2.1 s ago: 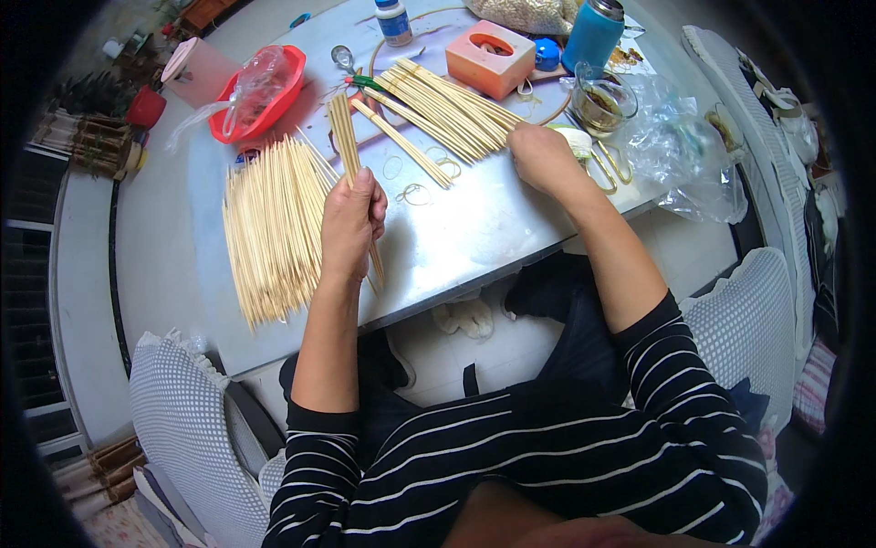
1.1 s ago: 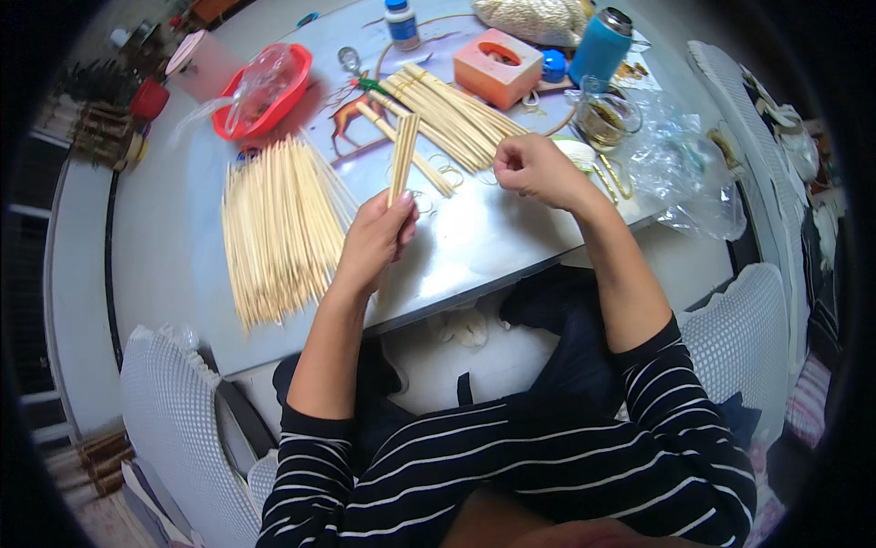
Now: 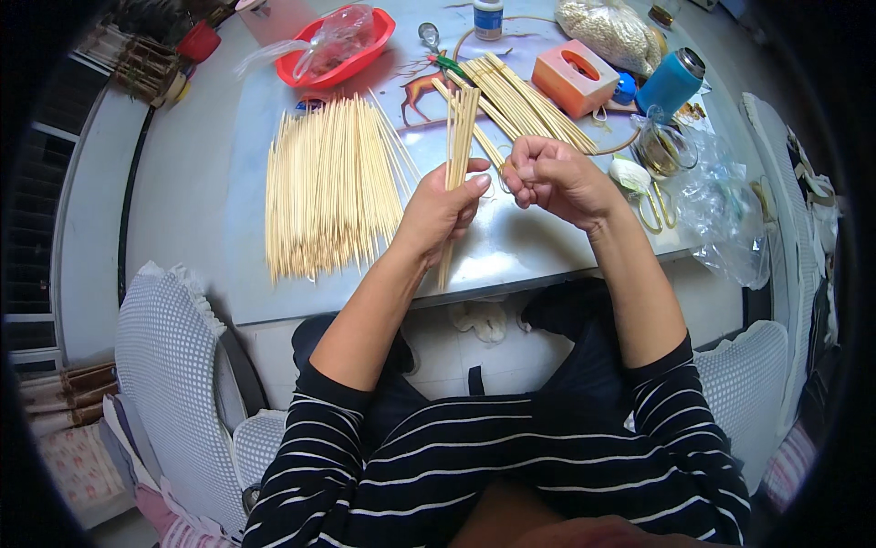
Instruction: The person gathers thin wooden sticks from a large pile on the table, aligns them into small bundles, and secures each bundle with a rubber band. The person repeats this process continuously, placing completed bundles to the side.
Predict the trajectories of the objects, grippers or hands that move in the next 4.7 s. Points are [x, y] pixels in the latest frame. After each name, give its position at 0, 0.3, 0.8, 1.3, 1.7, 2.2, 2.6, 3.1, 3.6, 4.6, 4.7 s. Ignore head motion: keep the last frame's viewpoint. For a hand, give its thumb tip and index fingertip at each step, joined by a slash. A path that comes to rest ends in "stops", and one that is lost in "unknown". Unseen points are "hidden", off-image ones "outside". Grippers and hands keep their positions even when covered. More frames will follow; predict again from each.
bundle of wooden sticks: [454, 181] [444, 177] [408, 167] [454, 176] [433, 178] [425, 177] [453, 171] [452, 177] [450, 178] [439, 169] [435, 172]
rubber band: [501, 179] [485, 189] [454, 179] [494, 136] [468, 146] [446, 140] [493, 133] [472, 150] [479, 153] [460, 127] [444, 112]
left hand: [491, 177]/[486, 183] [478, 176]/[470, 184] [439, 160]/[436, 172] [456, 173]/[450, 209] [420, 144]/[436, 208] [403, 139]/[425, 211] [449, 155]/[436, 213] [438, 152]/[436, 222] [435, 155]/[436, 222] [434, 152]/[447, 194] [425, 150]/[451, 176]
right hand: [522, 169]/[523, 170] [498, 170]/[498, 166] [461, 176]/[444, 180] [484, 159]/[485, 115] [485, 162]/[495, 174] [536, 107]/[509, 115] [505, 124]/[480, 99] [485, 141]/[490, 146] [531, 100]/[537, 143] [482, 136]/[470, 123] [463, 152]/[454, 140]

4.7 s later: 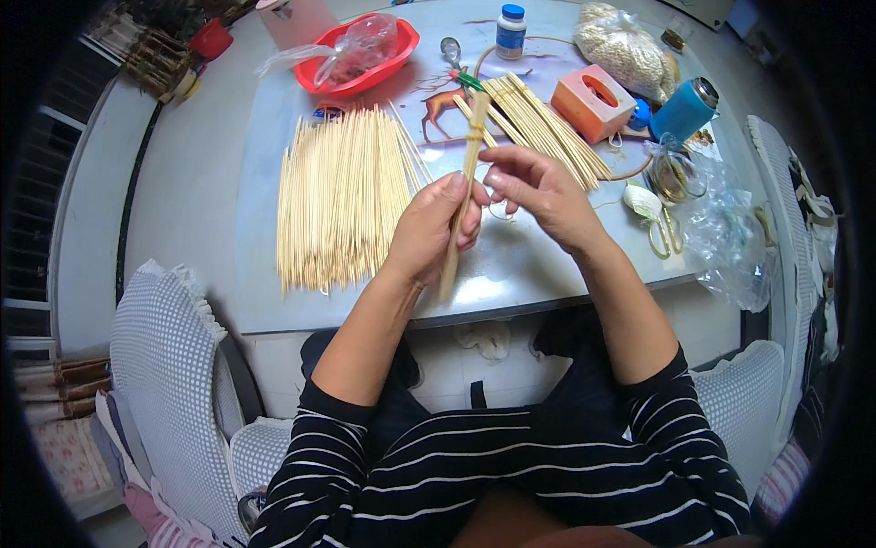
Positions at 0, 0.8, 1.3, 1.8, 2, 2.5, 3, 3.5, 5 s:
bundle of wooden sticks: [463, 195] [437, 178] [544, 127] [556, 126] stops
rubber band: [475, 134] [382, 136] hidden hidden hidden hidden hidden hidden hidden
bundle of wooden sticks: hidden hidden hidden [418, 192] [431, 187] [455, 164] [482, 140] [454, 159] [423, 183]
left hand: [454, 171]/[477, 199] [404, 157]/[434, 152] [359, 153]/[381, 150] [388, 160]/[395, 164] [410, 167]/[417, 172] [418, 171]/[425, 171] [490, 229]/[492, 197] [433, 162]/[437, 163] [407, 154]/[422, 154]
right hand: [492, 176]/[481, 162] [466, 212]/[459, 227] [569, 149]/[569, 142] [447, 190]/[449, 177] [436, 189]/[446, 189] [453, 172]/[460, 181] [480, 150]/[477, 161] [454, 172]/[448, 182] [437, 193]/[421, 213]

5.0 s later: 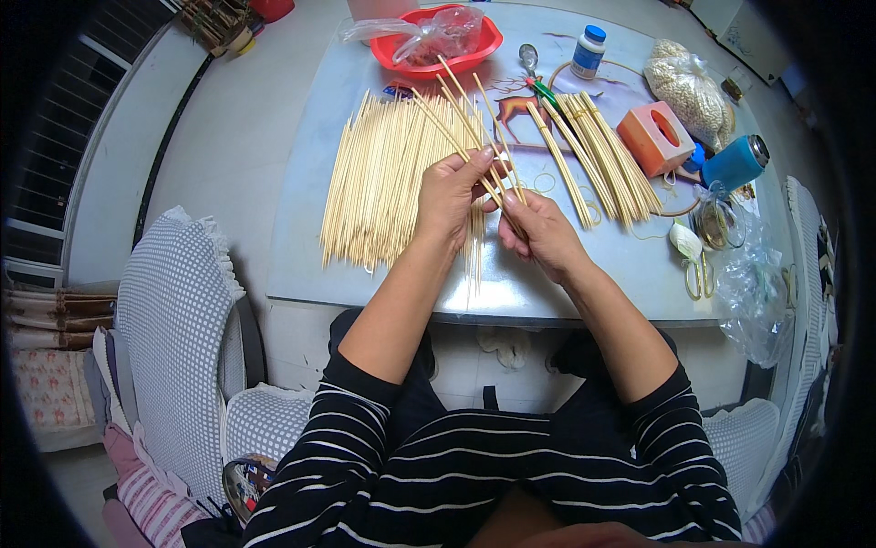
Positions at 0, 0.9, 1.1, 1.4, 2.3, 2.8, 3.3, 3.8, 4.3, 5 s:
bundle of wooden sticks: [493, 181] [432, 168] [425, 168] [424, 169] [455, 177] [438, 173] [443, 174] [443, 171] [466, 175] [469, 179]
single wooden stick: hidden hidden hidden hidden [509, 212] [500, 214] [511, 207] [523, 252] stops
left hand: [486, 150]/[497, 153] [420, 129]/[439, 141] [415, 130]/[433, 142] [414, 132]/[430, 143] [471, 142]/[482, 160] [441, 134]/[450, 163] [446, 136]/[454, 165] [447, 138]/[471, 156] [467, 140]/[493, 135] [477, 148]/[494, 141]
right hand: [508, 194]/[486, 210] [490, 202]/[492, 192] [481, 219]/[492, 202] [508, 215]/[517, 208] [504, 192]/[512, 200] [505, 212]/[519, 208] [521, 216]/[528, 214] [521, 197]/[526, 203] [495, 208]/[502, 213] [488, 205]/[492, 204]

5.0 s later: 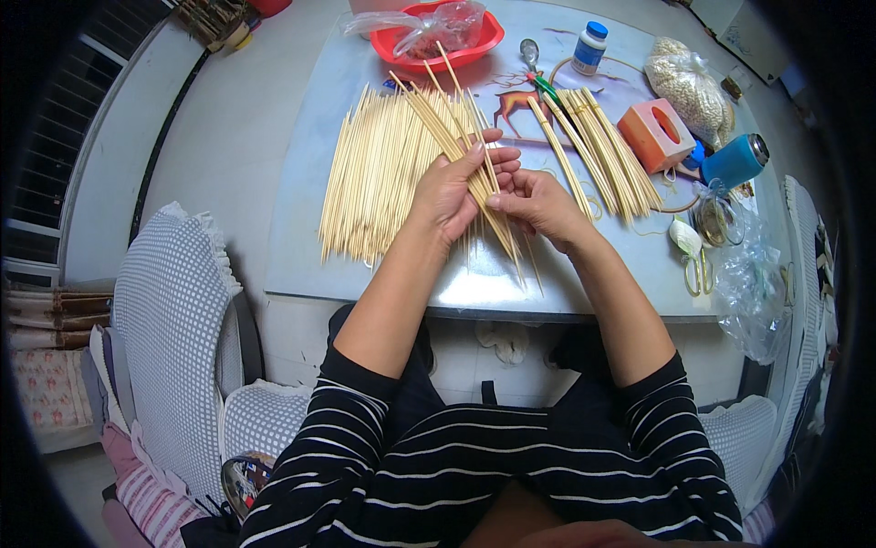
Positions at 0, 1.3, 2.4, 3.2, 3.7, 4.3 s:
bundle of wooden sticks: [471, 173] [488, 177] [492, 184] [493, 176] [479, 151] [474, 163]
left hand: [480, 142]/[496, 135] [481, 150]/[498, 123] [489, 171]/[503, 128] [497, 165]/[474, 111] [487, 125]/[472, 80] [507, 146]/[504, 128]

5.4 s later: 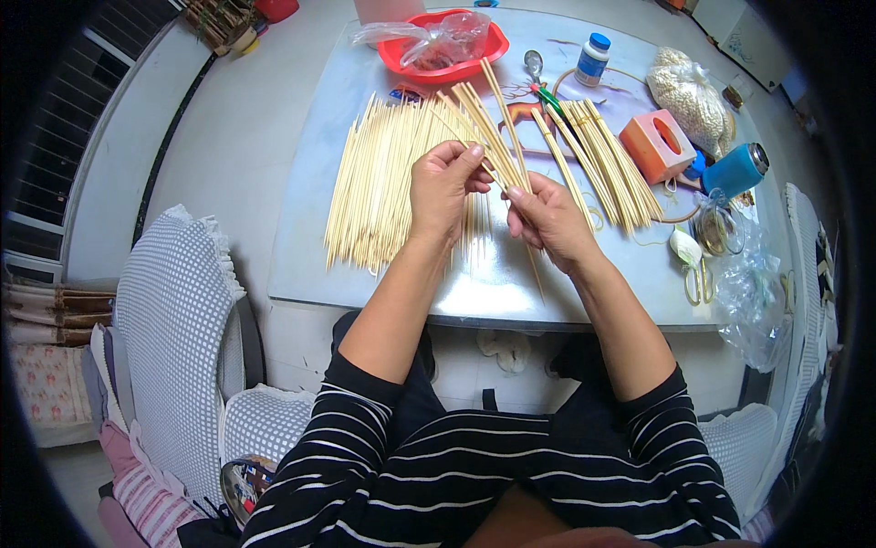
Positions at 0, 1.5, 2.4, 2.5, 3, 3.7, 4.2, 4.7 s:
bundle of wooden sticks: [509, 181] [501, 189] [493, 197] [493, 197] [494, 197] [505, 199] [508, 195] [519, 179]
left hand: [480, 147]/[480, 154] [479, 156]/[475, 154] [480, 141]/[485, 151] [485, 146]/[487, 152] [489, 153]/[487, 155] [555, 224]/[542, 221] [539, 211]/[536, 216] [526, 186]/[527, 213]
right hand: [510, 189]/[504, 195] [508, 188]/[500, 205] [507, 188]/[493, 216] [506, 189]/[492, 219] [505, 191]/[490, 220] [494, 222]/[488, 208] [481, 217]/[479, 189] [490, 244]/[502, 264]

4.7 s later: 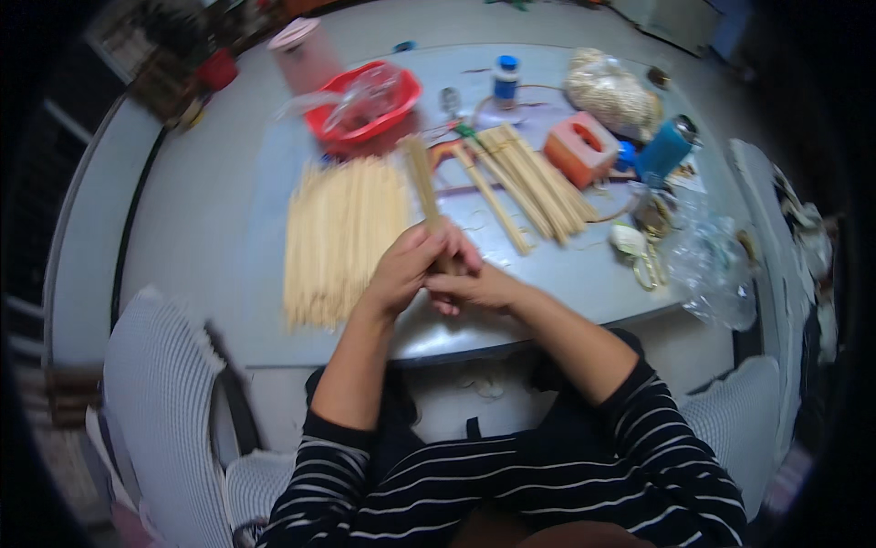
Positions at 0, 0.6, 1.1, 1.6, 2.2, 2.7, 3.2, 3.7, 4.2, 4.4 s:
bundle of wooden sticks: [435, 222] [496, 265] [469, 258] [426, 241] [417, 236] [438, 246] [426, 235] [369, 222] [339, 223] [389, 229]
rubber band: hidden hidden hidden hidden [548, 226] [468, 241] [476, 219] [470, 215] [503, 224] [481, 226]
left hand: [438, 228]/[447, 252] [493, 258]/[496, 287] [468, 235]/[470, 266] [421, 210]/[432, 239] [416, 203]/[433, 229] [468, 232]/[463, 244] [451, 225]/[453, 236] [388, 203]/[392, 211] [354, 195]/[356, 203] [409, 207]/[415, 218]
right hand: [422, 286]/[439, 302] [537, 172]/[521, 199] [571, 178]/[563, 183] [543, 240]/[539, 234] [540, 210]/[544, 215] [477, 224]/[483, 228] [494, 200]/[495, 197] [491, 212]/[494, 207] [501, 222]/[497, 216] [491, 220]/[490, 213]

